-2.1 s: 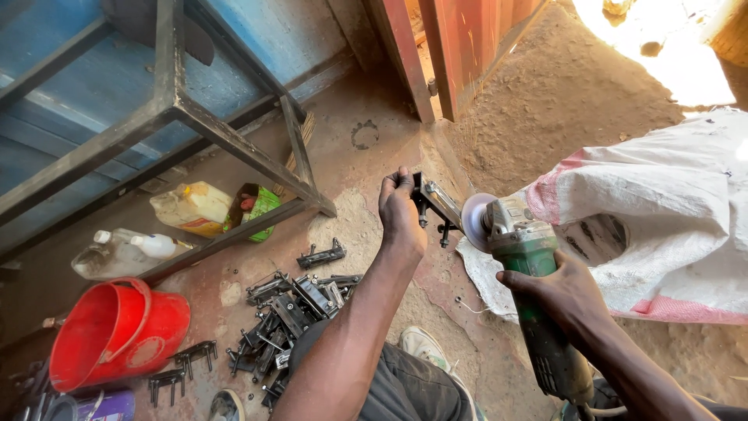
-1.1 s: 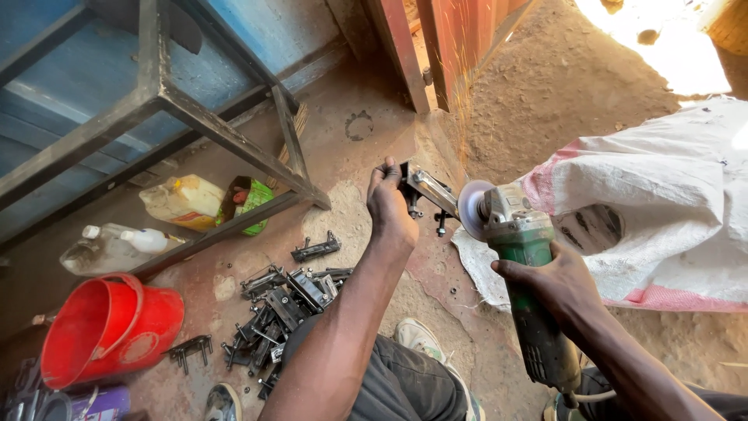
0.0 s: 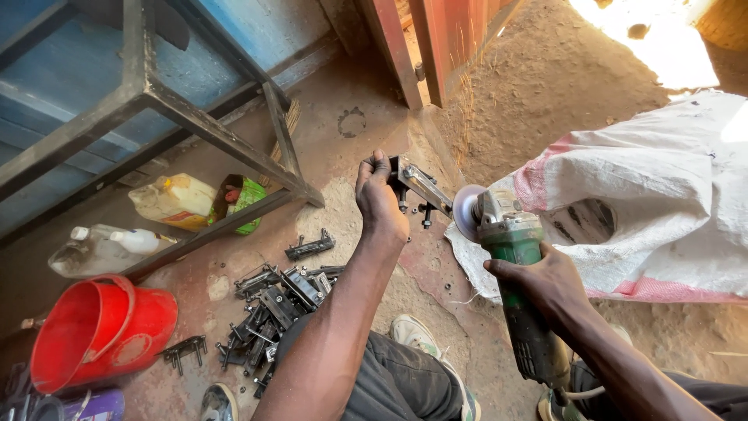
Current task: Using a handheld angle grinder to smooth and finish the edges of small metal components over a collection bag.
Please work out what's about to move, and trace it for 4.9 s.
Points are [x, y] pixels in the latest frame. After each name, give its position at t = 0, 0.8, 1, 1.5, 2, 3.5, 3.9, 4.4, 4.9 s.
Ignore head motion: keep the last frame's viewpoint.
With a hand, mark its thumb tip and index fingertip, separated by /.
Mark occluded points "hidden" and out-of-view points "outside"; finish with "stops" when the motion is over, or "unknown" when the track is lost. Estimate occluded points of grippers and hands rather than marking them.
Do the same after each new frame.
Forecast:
left hand: [379, 149]/[384, 162] [372, 151]/[381, 167] [366, 154]/[375, 168] [367, 154]/[376, 166] [366, 155]/[376, 166] [370, 155]/[381, 170] [373, 155]/[384, 170] [368, 152]/[378, 165] [359, 158]/[371, 169]

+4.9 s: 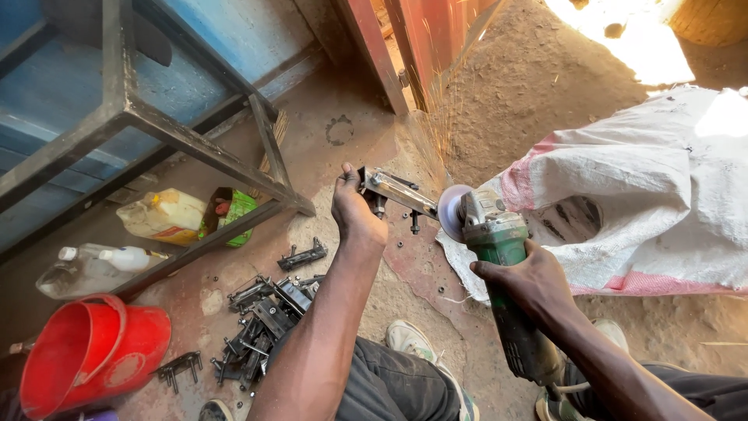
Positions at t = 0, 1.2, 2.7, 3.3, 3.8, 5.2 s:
green angle grinder: [508, 270] [513, 259] [526, 252] [534, 248] [531, 251] [513, 266]
metal latch with bolts: [400, 195] [411, 200] [421, 194] [414, 208] [434, 229] [428, 214]
left hand: [344, 166]/[356, 176] [379, 158]/[379, 171] [435, 209]/[423, 191] [425, 235]/[416, 200] [418, 244]/[426, 211] [406, 217]/[411, 192]
right hand: [469, 266]/[497, 256] [471, 253]/[498, 244] [485, 246]/[513, 242] [493, 239]/[519, 238] [490, 243]/[518, 242] [476, 256]/[500, 246]

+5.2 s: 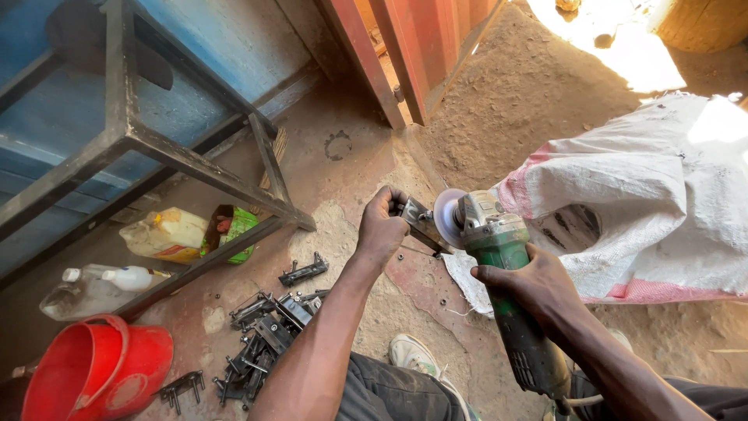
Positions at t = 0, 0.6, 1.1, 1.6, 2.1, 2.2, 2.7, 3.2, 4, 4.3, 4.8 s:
metal latch with bolts: [425, 227] [428, 227] [425, 223] [425, 223] [424, 223] [425, 222] [423, 221] [423, 219] [422, 217] [423, 216] [422, 211]
left hand: [404, 230]/[407, 205] [410, 230]/[413, 205] [406, 229]/[410, 204] [405, 231]/[407, 204] [404, 224]/[410, 203] [403, 221]/[411, 201] [400, 219]/[409, 202] [406, 211]/[407, 201] [401, 219]/[404, 200] [404, 211]/[403, 200] [402, 223]/[396, 192]

